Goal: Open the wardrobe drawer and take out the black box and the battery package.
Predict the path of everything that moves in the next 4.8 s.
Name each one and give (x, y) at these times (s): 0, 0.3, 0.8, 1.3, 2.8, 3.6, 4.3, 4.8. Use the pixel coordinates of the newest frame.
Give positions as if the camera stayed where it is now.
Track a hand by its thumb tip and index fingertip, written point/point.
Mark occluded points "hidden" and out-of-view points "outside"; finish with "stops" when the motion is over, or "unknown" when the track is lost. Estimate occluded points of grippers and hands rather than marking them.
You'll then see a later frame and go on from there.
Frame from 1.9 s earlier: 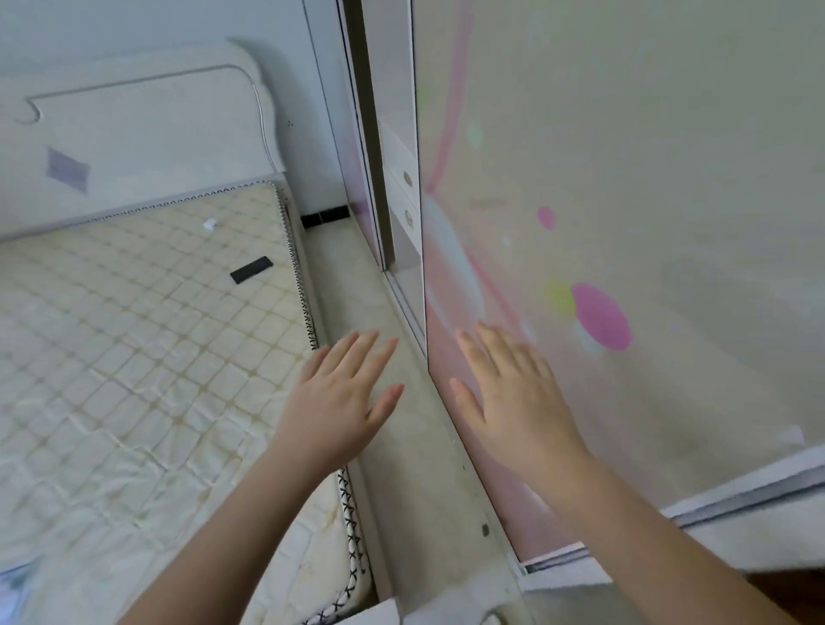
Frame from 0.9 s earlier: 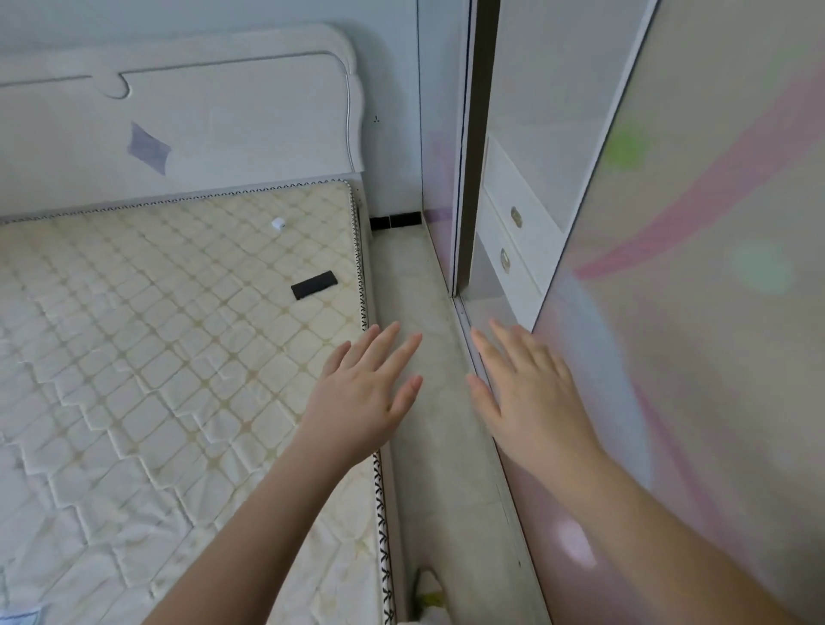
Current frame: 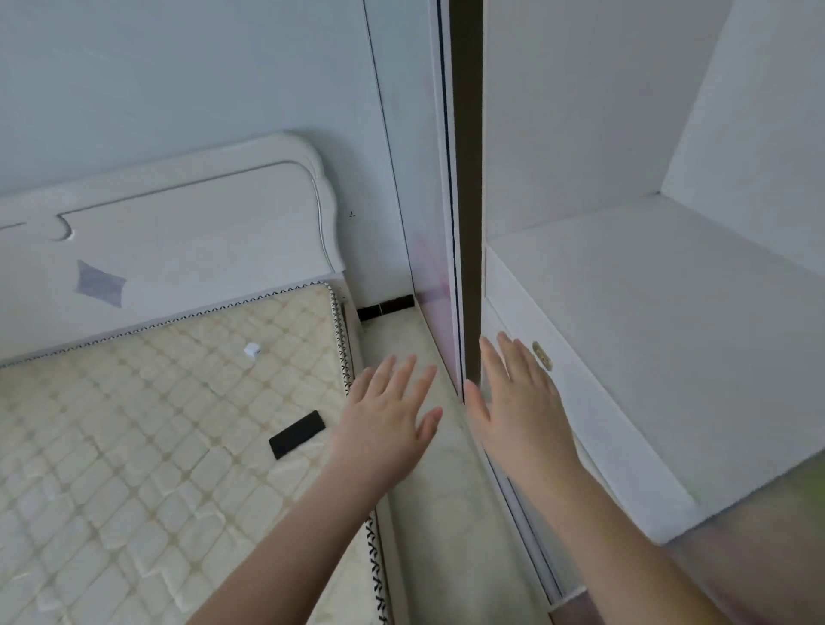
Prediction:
white wardrobe drawer: (543, 357) (543, 357) (543, 357) (543, 357) (546, 370) (518, 389) (504, 411) (477, 447)
left hand: (433, 410)/(423, 381) (430, 354)/(430, 330) (481, 315)/(495, 296) (511, 338)/(531, 331) (514, 321)/(524, 324) (510, 318)/(517, 327) (498, 337)/(484, 335) (507, 356)/(515, 348)
right hand: (469, 381)/(484, 332) (463, 323)/(479, 287) (503, 336)/(520, 327) (527, 359)/(543, 364) (543, 358)/(533, 357) (504, 352)/(498, 364) (517, 370)/(511, 389) (530, 391)/(549, 403)

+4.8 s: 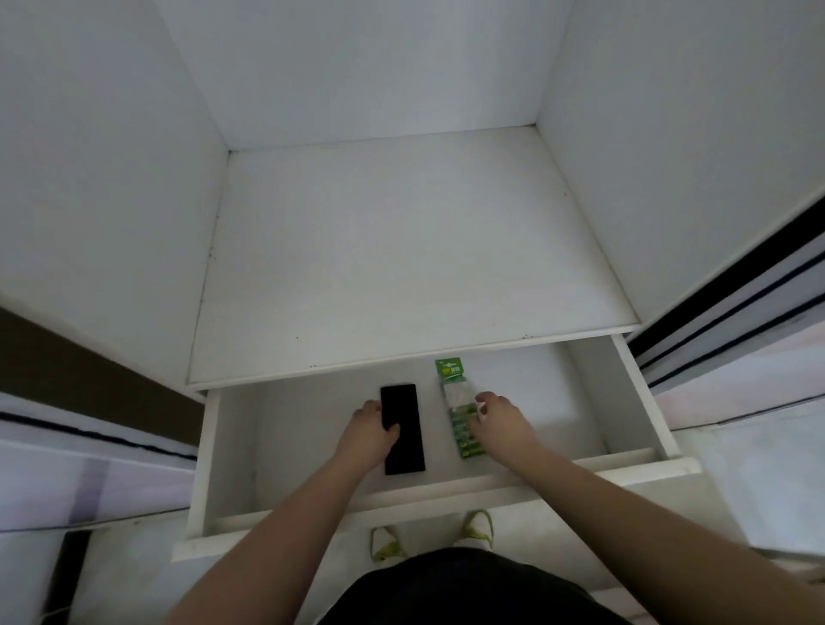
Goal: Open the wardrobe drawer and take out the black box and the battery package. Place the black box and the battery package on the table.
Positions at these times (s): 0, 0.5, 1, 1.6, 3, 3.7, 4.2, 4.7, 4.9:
black screwdriver box: (402, 428) (411, 413) (407, 412) (387, 415) outside outside outside outside outside
green battery package: (459, 406) (460, 400) (452, 398) (452, 405) outside outside outside outside outside
left hand: (397, 424)/(378, 409) (418, 431)/(373, 422) (419, 438)/(380, 424) (407, 426)/(394, 420) (742, 420)/(756, 423) outside outside outside outside
right hand: (470, 416)/(477, 398) (448, 423)/(482, 407) (447, 424)/(472, 409) (456, 409)/(465, 410) outside outside outside outside outside

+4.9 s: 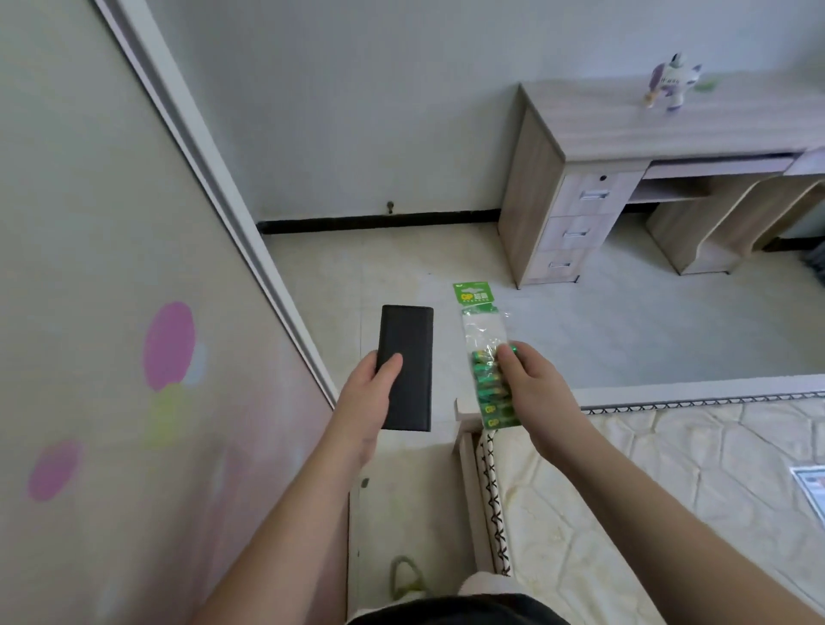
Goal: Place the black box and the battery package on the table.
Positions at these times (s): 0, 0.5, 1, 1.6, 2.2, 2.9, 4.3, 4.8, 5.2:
black screwdriver box: (406, 367) (451, 251) (488, 187) (489, 115) (529, 99) (646, 75) (721, 76) (674, 107) (669, 120)
green battery package: (489, 356) (512, 265) (532, 201) (535, 144) (582, 125) (698, 91) (759, 88) (716, 105) (703, 120)
left hand: (399, 352)/(408, 347) (444, 243)/(453, 243) (482, 179)/(489, 182) (491, 114)/(498, 117) (530, 98)/(538, 103) (646, 72)/(651, 81) (718, 76)/(712, 82) (672, 106)/(662, 111) (667, 122)/(658, 123)
right hand: (502, 344)/(488, 357) (525, 255)/(511, 267) (546, 196)/(533, 206) (545, 141)/(535, 144) (592, 122)/(581, 125) (711, 86)/(697, 91) (766, 83)/(755, 90) (721, 101)/(712, 110) (707, 118)/(701, 125)

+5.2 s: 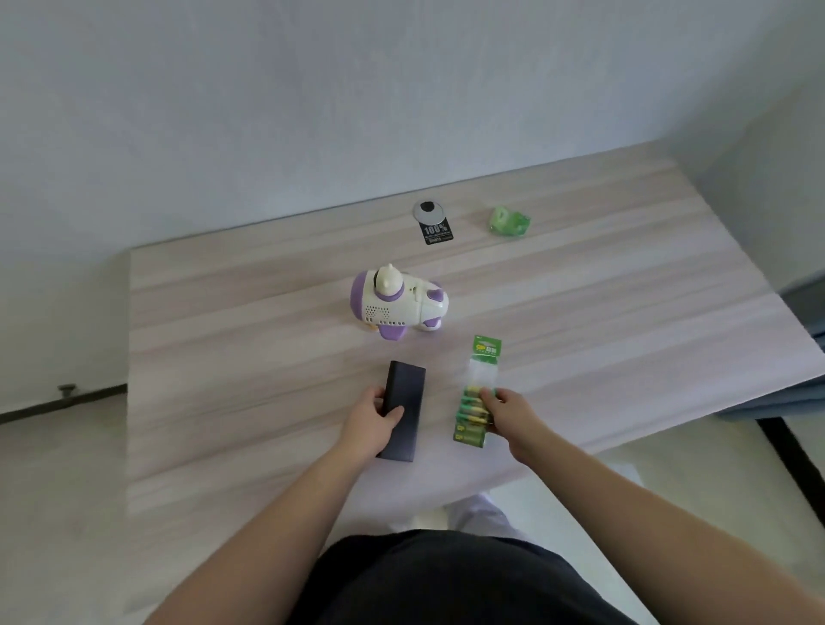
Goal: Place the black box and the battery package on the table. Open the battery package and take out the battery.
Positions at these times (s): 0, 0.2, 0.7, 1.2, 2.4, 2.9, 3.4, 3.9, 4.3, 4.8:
black screwdriver box: (402, 411) (410, 411) (423, 409) (427, 406) stops
green battery package: (478, 390) (485, 383) (498, 383) (497, 382) (495, 379) (493, 380) (495, 375) (501, 372) (521, 359) (521, 359)
bunch of green batteries: hidden hidden hidden hidden hidden (478, 394) (482, 388) (518, 367) (528, 369) (469, 377)
left hand: (401, 407)/(390, 397) (406, 410)/(393, 401) (415, 408)/(400, 397) (483, 420)/(465, 394) (484, 431)/(467, 401) (485, 431)/(466, 398) (485, 428)/(463, 405) (493, 420)/(472, 408) (484, 384)/(472, 397) (432, 409)/(421, 380)
right hand: (484, 392)/(476, 398) (485, 388)/(480, 394) (486, 386)/(503, 383) (510, 392)/(501, 387) (479, 408)/(485, 378) (477, 402)/(484, 380) (495, 391)/(488, 382) (516, 374)/(522, 370) (521, 374)/(518, 376) (464, 382)/(462, 380)

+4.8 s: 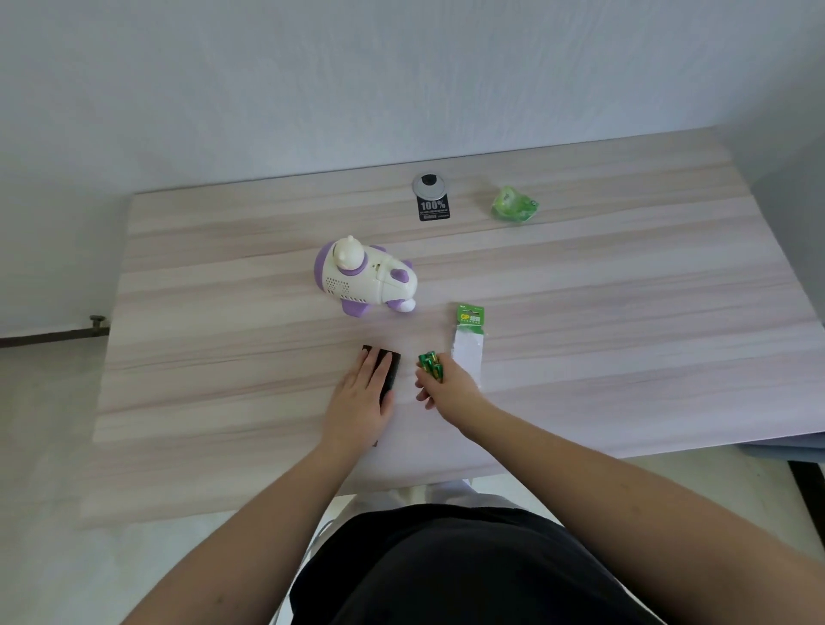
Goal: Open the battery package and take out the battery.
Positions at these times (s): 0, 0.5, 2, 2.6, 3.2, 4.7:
black screwdriver box: (378, 390) (333, 394) (322, 394) (322, 394) (322, 394) (328, 407)
bunch of green batteries: (431, 366) (425, 375) (406, 377) (399, 378) (417, 376) (418, 377)
left hand: (389, 393)/(386, 362) (374, 400)/(359, 367) (399, 414)/(391, 372) (377, 401)/(379, 367) (411, 388)/(404, 357) (365, 414)/(329, 369)
right hand: (422, 371)/(423, 369) (412, 379)/(425, 377) (422, 376)/(425, 364) (418, 380)/(412, 356) (434, 379)/(428, 355) (429, 372)/(424, 368)

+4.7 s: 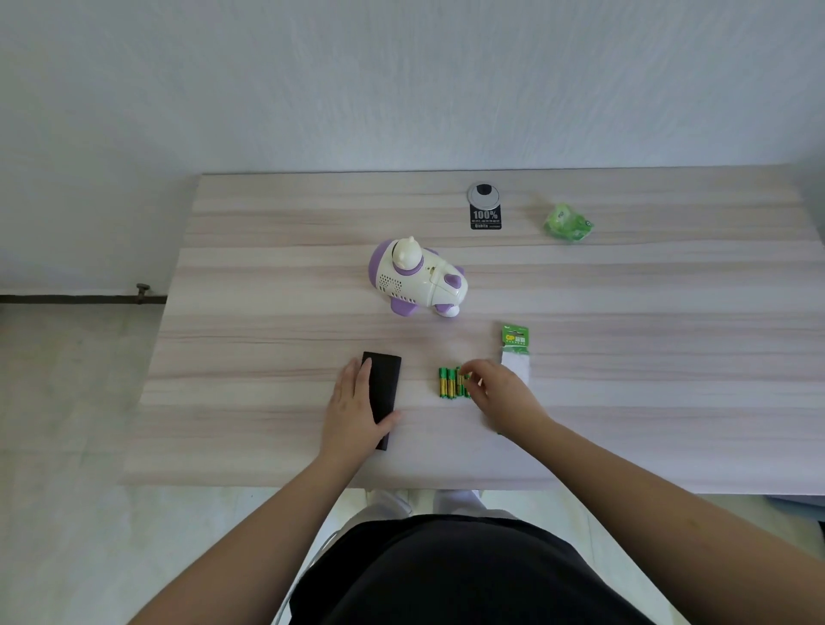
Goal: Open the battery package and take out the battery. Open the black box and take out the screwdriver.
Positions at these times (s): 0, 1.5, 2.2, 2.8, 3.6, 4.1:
black screwdriver box: (376, 399) (256, 319) (257, 308) (283, 311) (511, 294) (561, 293)
left hand: (398, 412)/(367, 363) (339, 308)/(327, 275) (329, 291)/(334, 284) (364, 278)/(350, 278) (484, 278)/(449, 310) (511, 302)/(492, 319)
right hand: (467, 379)/(462, 374) (408, 336)/(403, 322) (405, 304)/(423, 299) (436, 285)/(441, 283) (542, 264)/(523, 261) (533, 278)/(526, 270)

